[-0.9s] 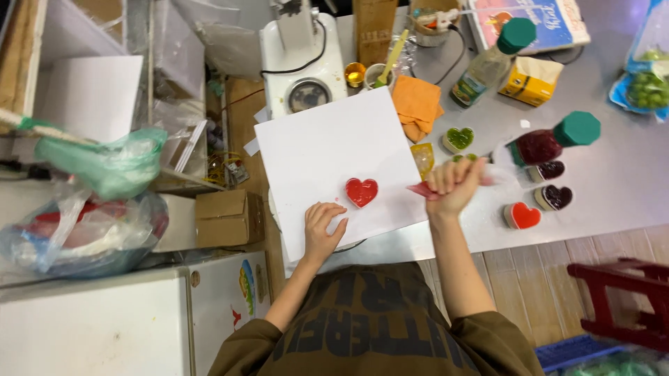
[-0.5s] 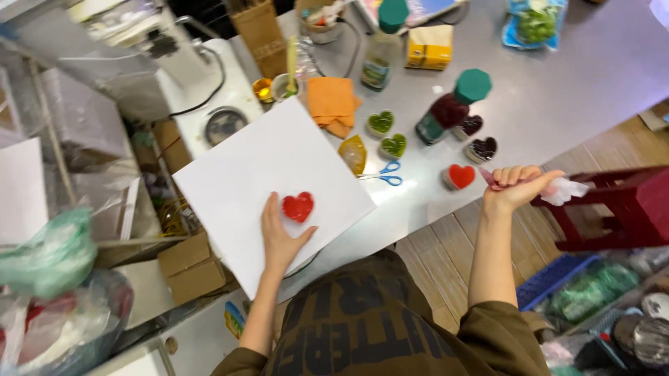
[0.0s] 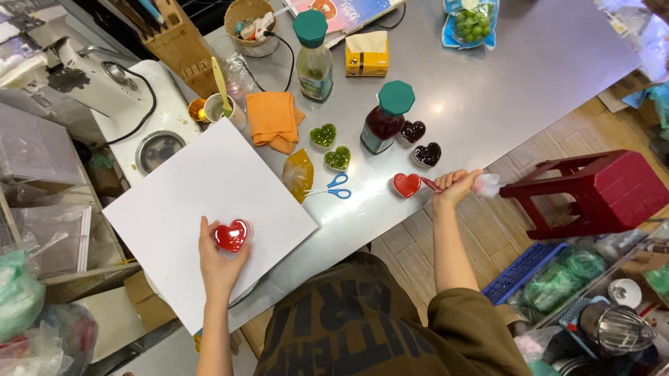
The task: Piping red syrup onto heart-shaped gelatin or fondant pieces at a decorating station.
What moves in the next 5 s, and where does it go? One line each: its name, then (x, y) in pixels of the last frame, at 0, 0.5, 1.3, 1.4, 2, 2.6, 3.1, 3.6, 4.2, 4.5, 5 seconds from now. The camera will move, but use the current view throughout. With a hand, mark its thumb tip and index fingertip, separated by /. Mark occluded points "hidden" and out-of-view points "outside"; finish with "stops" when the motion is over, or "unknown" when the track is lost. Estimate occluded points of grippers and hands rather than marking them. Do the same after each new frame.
red heart-shaped dessert cup: (231, 235) (242, 226) (387, 181) (406, 175) (462, 151) (466, 128) (461, 125) (456, 125) stops
clear piping bag of red syrup: (462, 185) (468, 185) (481, 150) (492, 148) (541, 146) (550, 224) (546, 217) (514, 117) (516, 86) (503, 93) (495, 94)
left hand: (249, 247)/(201, 217) (259, 232)/(210, 208) (396, 198)/(379, 143) (416, 194)/(401, 137) (468, 167)/(471, 112) (470, 141)/(476, 102) (474, 138)/(460, 96) (370, 207)/(364, 192) (358, 213)/(353, 203) stops
right hand: (485, 171)/(459, 180) (489, 172)/(463, 182) (496, 131)/(466, 156) (497, 131)/(469, 155) (561, 127)/(528, 143) (575, 216)/(543, 222) (569, 209)/(537, 215) (500, 104)/(489, 117) (487, 80)/(488, 92) (476, 96)/(474, 95) (469, 95)/(470, 98)

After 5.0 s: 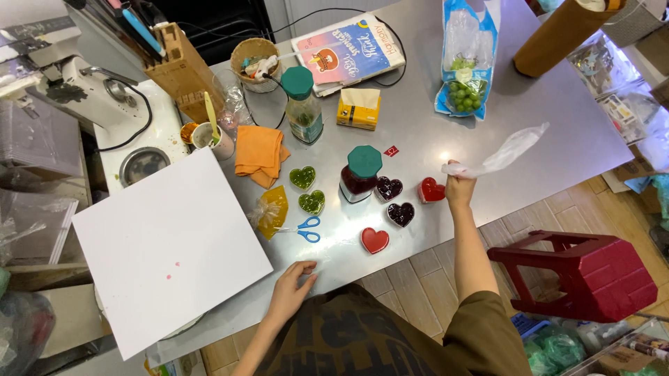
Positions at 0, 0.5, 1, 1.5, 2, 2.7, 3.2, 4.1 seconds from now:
clear piping bag of red syrup: (474, 170) (486, 176) (447, 230) (432, 229) (391, 260) (320, 267) (338, 254) (443, 171)
left hand: (315, 275)/(314, 263) (315, 275)/(314, 263) (329, 274)/(329, 262) (332, 285)/(332, 272) (367, 292)/(364, 260) (309, 273)/(307, 260) (293, 273)/(276, 251) (293, 268)/(285, 248)
right hand: (449, 166)/(450, 169) (468, 167)/(465, 176) (443, 214)/(427, 229) (422, 214)/(413, 228) (423, 244)/(390, 244) (345, 289)/(339, 246) (339, 248)/(346, 238) (445, 167)/(452, 161)

